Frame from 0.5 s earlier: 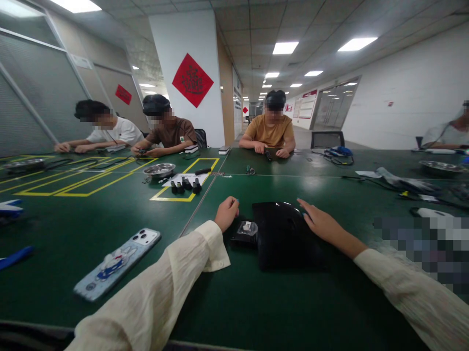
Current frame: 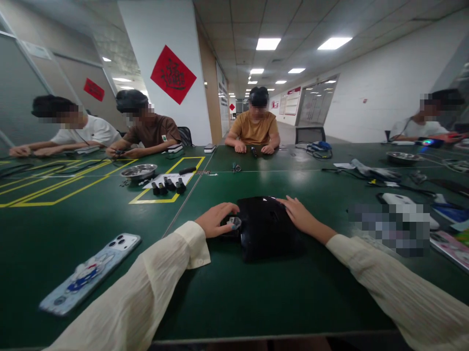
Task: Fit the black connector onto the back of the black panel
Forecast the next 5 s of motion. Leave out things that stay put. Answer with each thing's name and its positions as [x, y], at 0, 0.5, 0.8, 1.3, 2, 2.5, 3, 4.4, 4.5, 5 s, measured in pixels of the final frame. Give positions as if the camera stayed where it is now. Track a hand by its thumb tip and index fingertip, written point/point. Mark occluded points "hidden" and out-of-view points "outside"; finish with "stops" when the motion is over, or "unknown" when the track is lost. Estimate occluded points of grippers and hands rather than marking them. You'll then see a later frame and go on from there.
small black connector block: [232, 228] [228, 228] [225, 233] [223, 233] [225, 217] [278, 202] [271, 202] [267, 205] stops
left hand: [235, 226]/[239, 216] [232, 219]/[233, 214] [232, 218]/[229, 221] [227, 211]/[227, 220] [219, 199]/[221, 218] [229, 213]/[220, 223] [229, 212]/[220, 223] [235, 205]/[235, 209] [234, 204]/[240, 211] [234, 206]/[236, 223]
right hand: [285, 209]/[275, 201] [278, 214]/[272, 205] [287, 211]/[273, 201] [239, 257]/[224, 241] [235, 208]/[226, 199] [274, 195]/[270, 191] [265, 199]/[262, 195] [260, 181]/[261, 183] [248, 193]/[249, 192] [235, 215]/[238, 211]

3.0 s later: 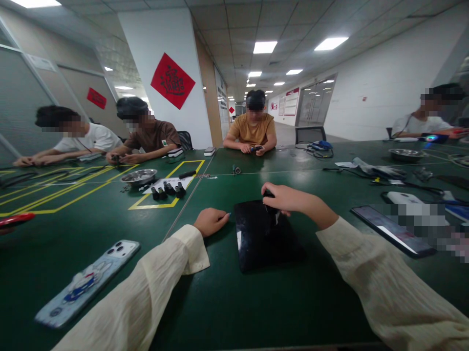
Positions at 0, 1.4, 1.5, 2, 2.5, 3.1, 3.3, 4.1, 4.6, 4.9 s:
glossy black panel: [265, 233] [265, 233] [265, 233] [265, 233] [265, 233] [256, 224] [253, 219] stops
small black connector block: [270, 205] [267, 208] [268, 209] [270, 211] [272, 214] [277, 209] [278, 209] [279, 217] hidden hidden
left hand: [229, 216]/[220, 226] [235, 207]/[235, 212] [233, 207]/[240, 214] [233, 209]/[236, 227] [222, 201]/[225, 210] [218, 201]/[222, 207] [227, 202]/[231, 207] [244, 212]/[245, 215] [245, 213]/[245, 217] [246, 214]/[246, 218]
right hand: [265, 201]/[262, 196] [259, 183]/[261, 185] [247, 195]/[249, 195] [234, 218]/[237, 214] [255, 199]/[267, 195] [277, 198]/[272, 194] [281, 198]/[276, 196] [276, 212]/[271, 207] [274, 210]/[266, 212] [275, 210]/[267, 211]

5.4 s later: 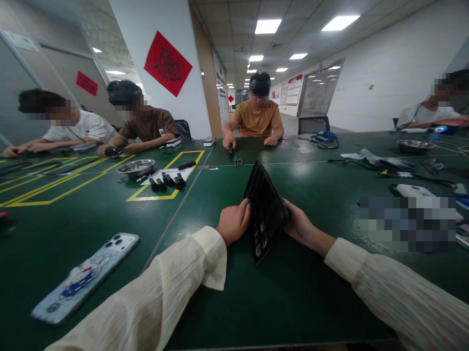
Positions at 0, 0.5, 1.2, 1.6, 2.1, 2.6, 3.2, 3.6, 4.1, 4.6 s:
left hand: [250, 207]/[249, 207] [252, 207]/[248, 213] [251, 204]/[245, 219] [252, 205]/[244, 217] [253, 208]/[245, 216] [251, 208]/[247, 219] stops

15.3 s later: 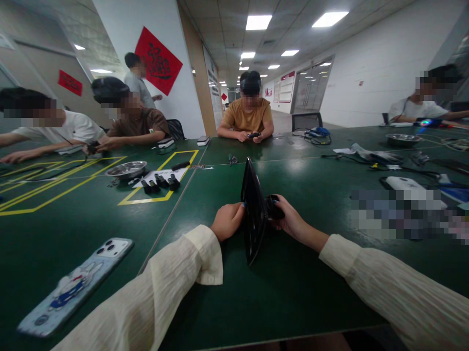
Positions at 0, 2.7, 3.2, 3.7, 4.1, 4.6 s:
small black connector block: [273, 210] [264, 209] [272, 210] stops

